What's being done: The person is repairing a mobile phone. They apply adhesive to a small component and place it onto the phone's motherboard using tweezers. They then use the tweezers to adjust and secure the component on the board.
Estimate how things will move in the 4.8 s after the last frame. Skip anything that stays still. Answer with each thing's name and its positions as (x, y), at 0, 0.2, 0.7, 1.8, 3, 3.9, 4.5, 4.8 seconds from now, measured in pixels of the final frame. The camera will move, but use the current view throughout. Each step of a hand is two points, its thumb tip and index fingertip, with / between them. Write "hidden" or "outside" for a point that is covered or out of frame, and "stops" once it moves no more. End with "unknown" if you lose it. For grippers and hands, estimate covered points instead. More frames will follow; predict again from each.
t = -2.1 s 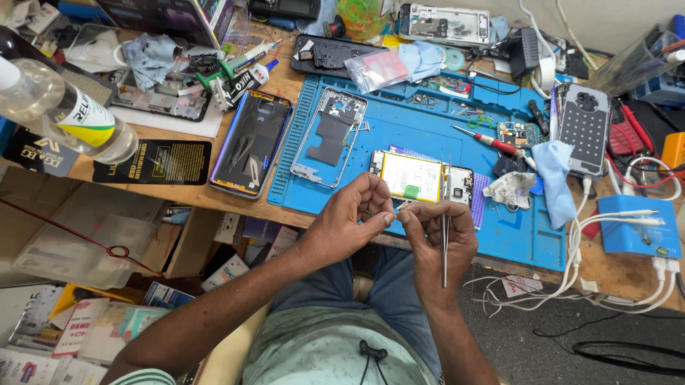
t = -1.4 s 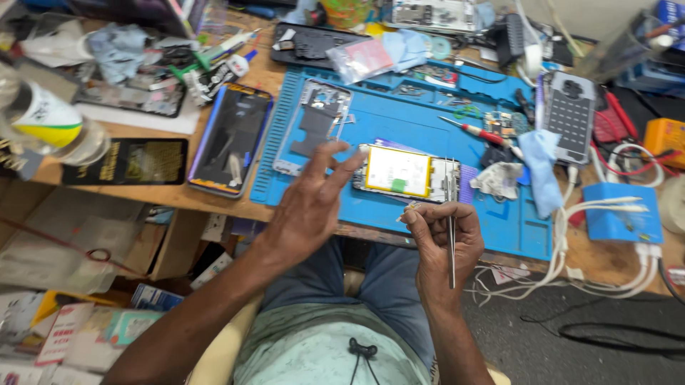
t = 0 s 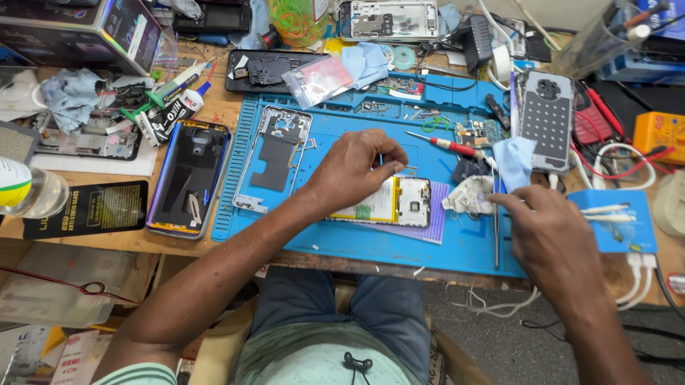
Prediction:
small flex cable component: (410, 167) (413, 166) hidden (201, 280) hidden hidden (284, 242) (304, 250)
black and white glue tube: (170, 114) (170, 114) hidden (169, 112) (328, 277) (345, 297) (392, 281) (427, 270)
blue glue cap: (203, 89) (203, 89) hidden hidden hidden (313, 279) (360, 251) (393, 232)
left hand: (400, 169)/(400, 163) (406, 169)/(402, 165) (348, 177)/(350, 163) (188, 282)/(185, 281) (251, 266)/(252, 259) (256, 253)/(266, 248) (281, 263)/(284, 251) (300, 261)/(308, 253)
right hand: (515, 219)/(494, 195) (472, 193)/(469, 177) (450, 179)/(448, 160) (186, 96)/(158, 91) (346, 283)/(329, 250) (337, 324)/(338, 274) (384, 291)/(397, 267) (408, 277)/(425, 252)

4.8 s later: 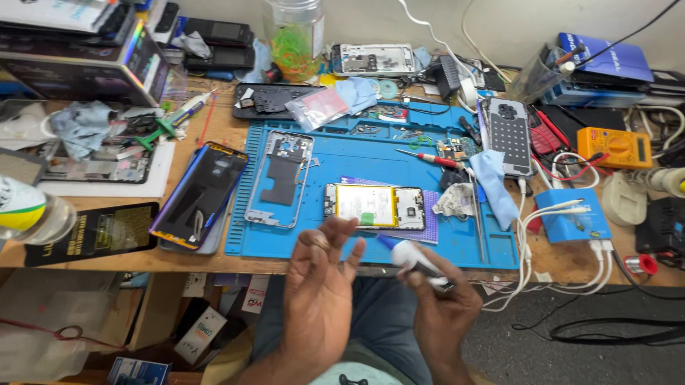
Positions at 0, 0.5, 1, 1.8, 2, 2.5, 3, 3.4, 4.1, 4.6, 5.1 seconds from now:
small flex cable component: (320, 242) (283, 173) (368, 194) (366, 195) (365, 196) (367, 197) (365, 198) (367, 198) (316, 205) (273, 210) (251, 204)
black and white glue tube: (422, 266) (461, 243) (432, 185) (425, 186) (425, 187) (425, 188) (425, 187) (425, 187) (481, 218) (370, 278) (343, 280)
blue glue cap: (385, 242) (371, 237) (356, 233) (353, 235) (353, 236) (352, 237) (351, 238) (351, 240) (327, 249) (307, 256) (298, 251)
left hand: (318, 250)/(323, 245) (277, 187)/(281, 184) (353, 195)/(367, 197) (353, 196)/(369, 198) (354, 196)/(371, 193) (353, 199)/(366, 202) (352, 199)/(362, 205) (352, 201)/(363, 206) (356, 230)/(359, 236) (269, 221)/(275, 222) (251, 219)/(256, 220)
right hand: (406, 272)/(419, 248) (450, 245)/(462, 227) (422, 186)/(430, 175) (415, 190)/(422, 178) (415, 191)/(421, 179) (417, 191)/(422, 180) (416, 189)/(423, 180) (415, 190)/(423, 178) (478, 227)/(487, 211) (359, 281)/(369, 260) (340, 279)/(343, 255)

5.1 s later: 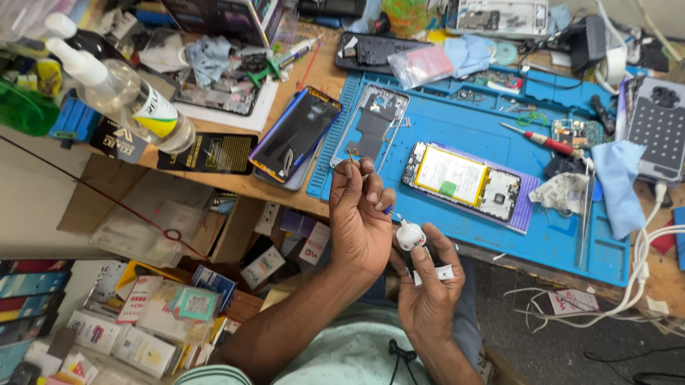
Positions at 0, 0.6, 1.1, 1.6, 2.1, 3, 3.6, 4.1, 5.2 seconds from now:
small flex cable component: (352, 156) (338, 148) (339, 150) (341, 151) (341, 150) (343, 150) (346, 150) hidden (400, 171)
black and white glue tube: (422, 251) (410, 246) (410, 247) (410, 247) (409, 246) (408, 245) (409, 249) (424, 247) (332, 75)
left hand: (350, 170)/(354, 172) (336, 163)/(343, 165) (338, 163)/(346, 164) (339, 163)/(346, 164) (337, 162)/(346, 163) (340, 163)/(347, 164) (344, 159)/(349, 160) (396, 182)/(392, 179) (388, 174)/(385, 165)
right hand: (420, 250)/(426, 228) (416, 246)/(416, 226) (416, 246)/(415, 226) (415, 245)/(414, 226) (414, 245)/(413, 225) (413, 245)/(411, 225) (411, 245)/(410, 225) (414, 241)/(422, 226) (442, 158)/(438, 148)

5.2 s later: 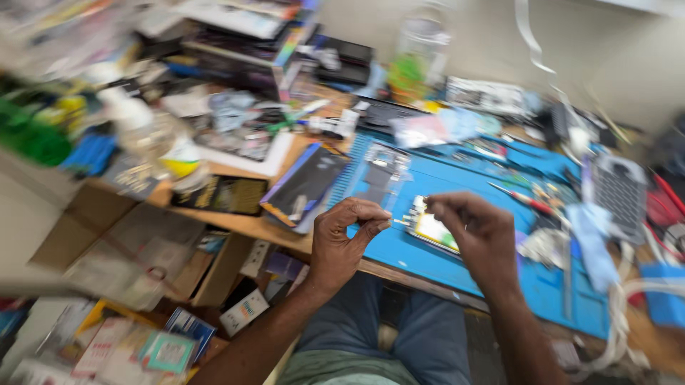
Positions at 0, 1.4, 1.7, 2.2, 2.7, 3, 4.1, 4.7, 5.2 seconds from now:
metal tweezers: (567, 273) (567, 273) (567, 273) (567, 273) hidden hidden hidden hidden (628, 260)
small flex cable component: (400, 221) (477, 260) (477, 261) (477, 260) (501, 234) (479, 221) (474, 220) (478, 218) (481, 217)
opened phone with yellow-edged battery: (437, 227) (437, 227) (437, 227) (437, 227) (448, 237) (447, 238) stops
left hand: (389, 224)/(387, 216) (466, 255)/(470, 252) (465, 256)/(473, 252) (467, 255)/(474, 252) (470, 256)/(475, 222) (463, 256)/(468, 215) (459, 259)/(480, 223) (461, 259)/(483, 222) (481, 217)/(476, 211)
right hand: (435, 211)/(431, 202) (499, 269)/(489, 258) (497, 268)/(494, 256) (488, 264)/(487, 248) (503, 242)/(507, 220) (489, 222)/(493, 203) (484, 223)/(488, 208) (555, 268)/(562, 250) (620, 260)/(621, 253)

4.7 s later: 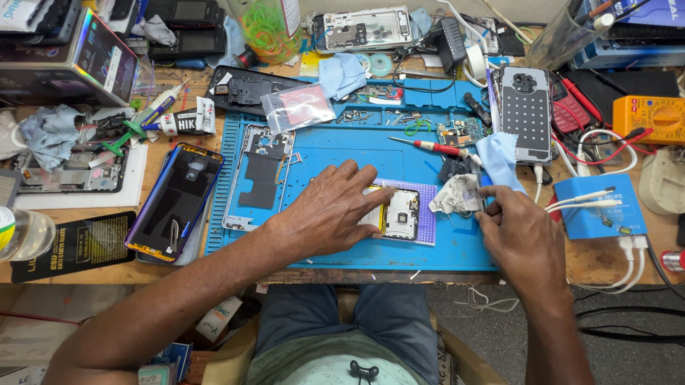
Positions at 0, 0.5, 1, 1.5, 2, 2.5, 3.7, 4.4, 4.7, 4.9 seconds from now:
metal tweezers: hidden (547, 196) (494, 175) (538, 234) (466, 215) (452, 208) (459, 205) (438, 212) stops
left hand: (376, 239)/(392, 192) (391, 183)/(386, 177) (386, 180)/(382, 178) (388, 181)/(385, 179) (390, 182)/(385, 179) (390, 178)/(381, 176) (384, 177)/(379, 178) stops
right hand: (480, 217)/(485, 195) (539, 199)/(540, 189) (480, 204)/(540, 157) (516, 229)/(514, 221) (427, 200)/(428, 187) (414, 197)/(415, 184) (422, 196)/(425, 185) (401, 199)/(404, 186) stops

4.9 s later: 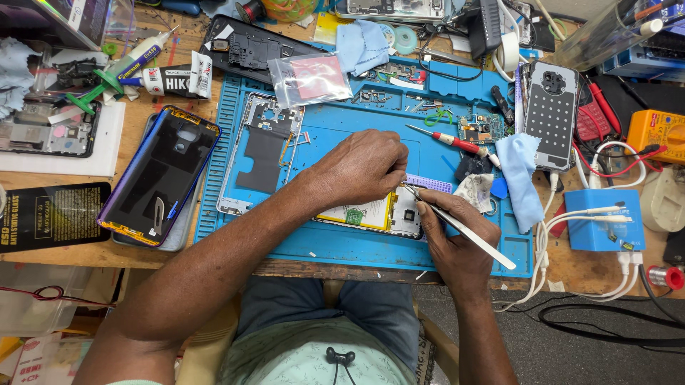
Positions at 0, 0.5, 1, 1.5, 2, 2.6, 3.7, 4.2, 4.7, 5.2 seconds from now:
left hand: (399, 172)/(392, 172) (398, 173)/(391, 173) (398, 173)/(392, 173) (384, 199)/(398, 188) (374, 200)/(400, 187) (378, 201)/(400, 187) (372, 200)/(400, 186) (369, 199)/(400, 185) (375, 201)/(398, 187) (367, 193)/(396, 185)

